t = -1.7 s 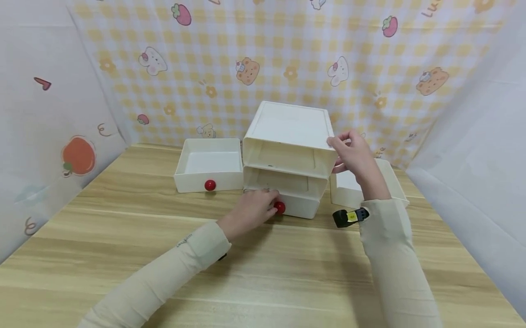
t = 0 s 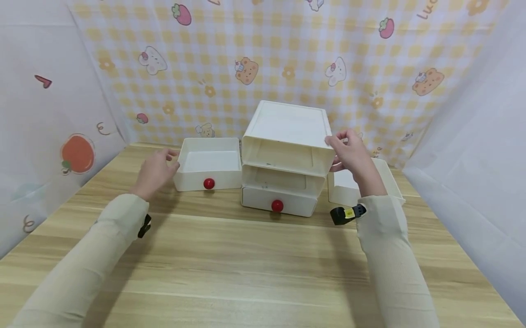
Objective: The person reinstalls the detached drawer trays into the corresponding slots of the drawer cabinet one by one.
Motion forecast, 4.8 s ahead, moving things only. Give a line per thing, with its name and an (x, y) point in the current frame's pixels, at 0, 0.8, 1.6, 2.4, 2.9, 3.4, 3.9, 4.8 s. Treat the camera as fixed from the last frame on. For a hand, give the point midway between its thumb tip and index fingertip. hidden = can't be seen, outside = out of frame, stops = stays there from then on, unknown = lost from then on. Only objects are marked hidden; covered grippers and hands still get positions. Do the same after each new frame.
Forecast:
white drawer tray with red knob: (209, 165) (209, 165) (208, 166) (204, 172) (193, 176) (188, 182) (179, 193) (187, 215)
left hand: (171, 158) (171, 163) (172, 166) (167, 175) (152, 179) (140, 186) (125, 196) (127, 212)

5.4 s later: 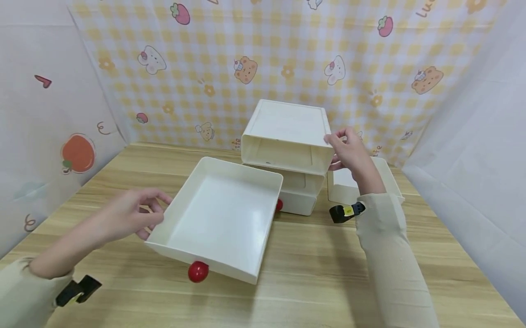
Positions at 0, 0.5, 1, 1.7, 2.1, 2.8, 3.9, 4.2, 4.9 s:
white drawer tray with red knob: (221, 219) (249, 231) (261, 230) (264, 224) (269, 219) (274, 215) (277, 208) (275, 205) (276, 201)
left hand: (164, 212) (192, 218) (204, 216) (212, 213) (217, 210) (222, 205) (227, 195) (228, 190) (231, 181)

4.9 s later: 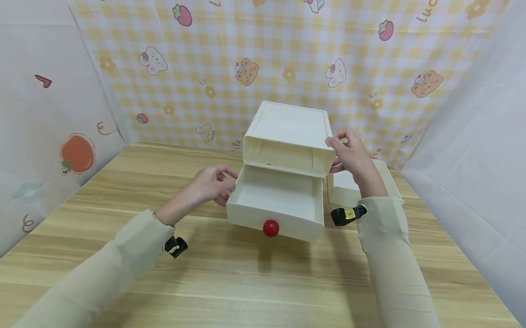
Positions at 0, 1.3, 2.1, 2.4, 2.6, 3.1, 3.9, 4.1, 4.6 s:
white drawer tray with red knob: (277, 202) (278, 198) (281, 198) (282, 198) (283, 198) (284, 199) (285, 196) stops
left hand: (233, 183) (237, 175) (268, 202) (270, 207) (272, 207) (274, 206) (277, 199) (278, 197) (280, 191)

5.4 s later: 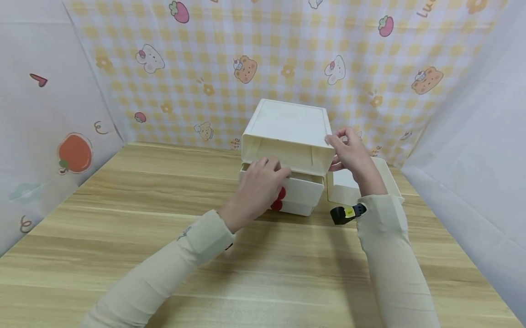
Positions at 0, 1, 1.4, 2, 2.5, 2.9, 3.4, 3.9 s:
left hand: (280, 180) (281, 174) (281, 174) (278, 185) (276, 185) (277, 185) (276, 176) (251, 118)

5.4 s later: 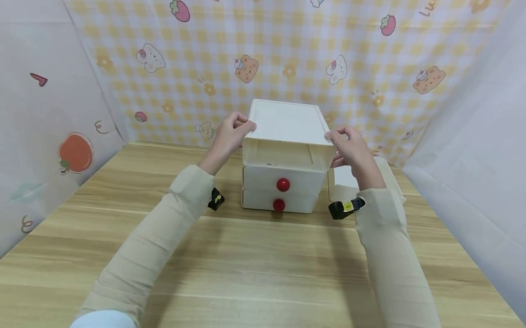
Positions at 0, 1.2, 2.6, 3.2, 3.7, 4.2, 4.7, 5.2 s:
white drawer tray with red knob: (356, 184) (356, 184) (356, 184) (356, 184) (356, 184) (367, 180) (361, 180) (351, 178)
right hand: (327, 134) (324, 132) (344, 141) (393, 171) (408, 185) (401, 190) (393, 192) (381, 191)

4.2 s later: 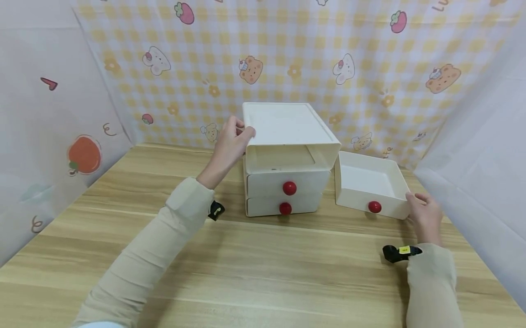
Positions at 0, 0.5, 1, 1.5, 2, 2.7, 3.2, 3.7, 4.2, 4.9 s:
white drawer tray with red knob: (372, 186) (367, 185) (356, 183) (355, 184) (356, 189) (368, 195) (379, 206) (384, 220) (388, 227) (375, 228)
right hand: (412, 194) (404, 196) (390, 195) (386, 196) (390, 203) (414, 208) (433, 222) (455, 239) (467, 247) (456, 244)

